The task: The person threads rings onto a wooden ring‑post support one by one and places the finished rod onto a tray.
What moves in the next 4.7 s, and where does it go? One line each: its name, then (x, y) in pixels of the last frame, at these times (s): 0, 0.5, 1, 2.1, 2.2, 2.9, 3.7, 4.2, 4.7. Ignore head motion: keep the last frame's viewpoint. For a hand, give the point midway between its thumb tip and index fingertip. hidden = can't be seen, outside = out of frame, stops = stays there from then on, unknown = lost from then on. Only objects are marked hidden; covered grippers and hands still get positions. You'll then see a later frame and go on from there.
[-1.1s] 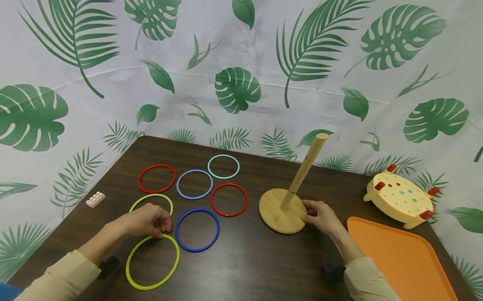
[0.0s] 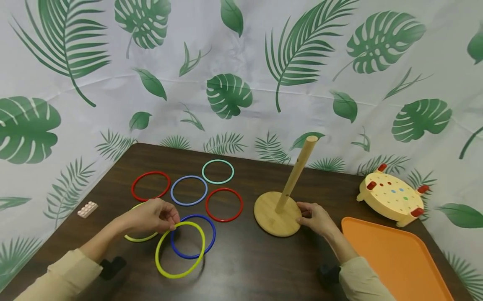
bright yellow ring: (180, 250) (233, 198) (285, 166) (285, 194) (282, 200) (278, 207) stops
left hand: (177, 227) (221, 184) (265, 155) (269, 188) (267, 193) (265, 198) (265, 197) (248, 201) (219, 207)

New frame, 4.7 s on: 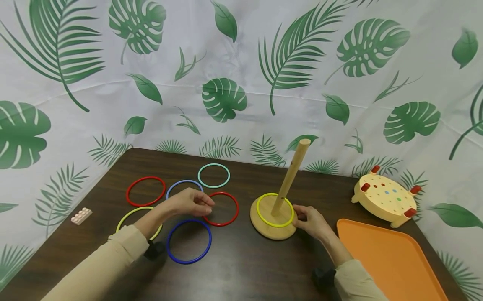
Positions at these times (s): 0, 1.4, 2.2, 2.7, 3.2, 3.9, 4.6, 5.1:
dark blue ring: (189, 241) (189, 241) (189, 244) (209, 220) (240, 189) (291, 158) (295, 166) (275, 196)
left hand: (214, 209) (185, 225) (185, 225) (200, 206) (224, 178) (268, 151) (275, 161) (260, 189)

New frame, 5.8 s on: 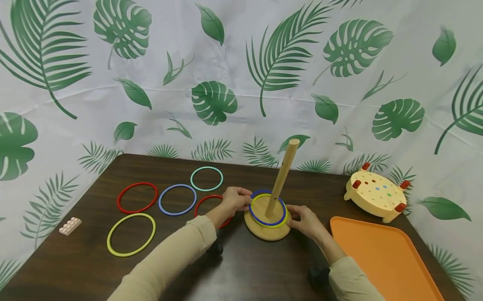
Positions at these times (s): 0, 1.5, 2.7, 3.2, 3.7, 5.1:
left hand: (254, 198) (256, 201) (205, 197) (166, 201) (137, 208) (117, 223)

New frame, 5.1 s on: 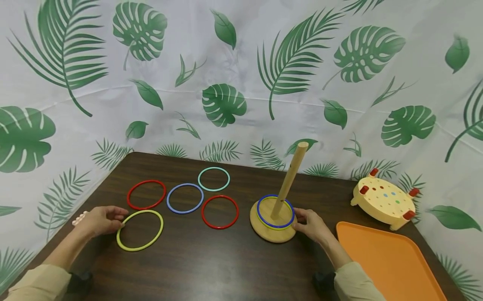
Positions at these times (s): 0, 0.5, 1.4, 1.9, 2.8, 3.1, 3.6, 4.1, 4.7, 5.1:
pale yellow-green ring: (140, 230) (141, 231) (157, 218) (191, 191) (271, 160) (288, 160) (294, 166) (280, 194) (275, 207) (276, 211)
left hand: (126, 219) (128, 222) (145, 211) (179, 185) (252, 153) (269, 153) (276, 160) (264, 187) (262, 198) (262, 201)

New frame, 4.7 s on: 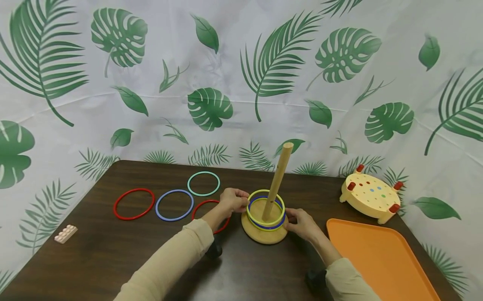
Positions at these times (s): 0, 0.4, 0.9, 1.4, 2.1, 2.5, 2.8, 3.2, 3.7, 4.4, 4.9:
left hand: (252, 200) (253, 203) (253, 205) (254, 205) (238, 198) (222, 196) (215, 195) (212, 198) (209, 199) (207, 202) (207, 204)

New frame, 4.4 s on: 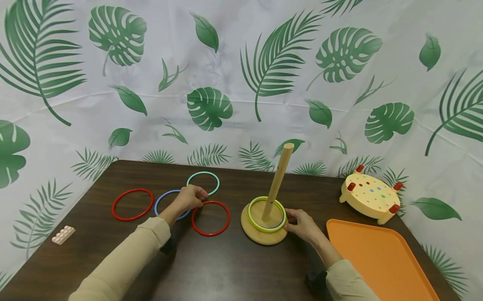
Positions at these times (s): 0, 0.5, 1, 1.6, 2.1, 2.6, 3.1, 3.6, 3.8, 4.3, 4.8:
red ring: (211, 218) (213, 216) (216, 218) (219, 208) (231, 189) (247, 168) (271, 159) (279, 164) (279, 172) (269, 193) (267, 203)
left hand: (206, 202) (206, 204) (206, 205) (209, 200) (222, 184) (237, 165) (258, 154) (266, 159) (266, 166) (257, 188) (255, 198)

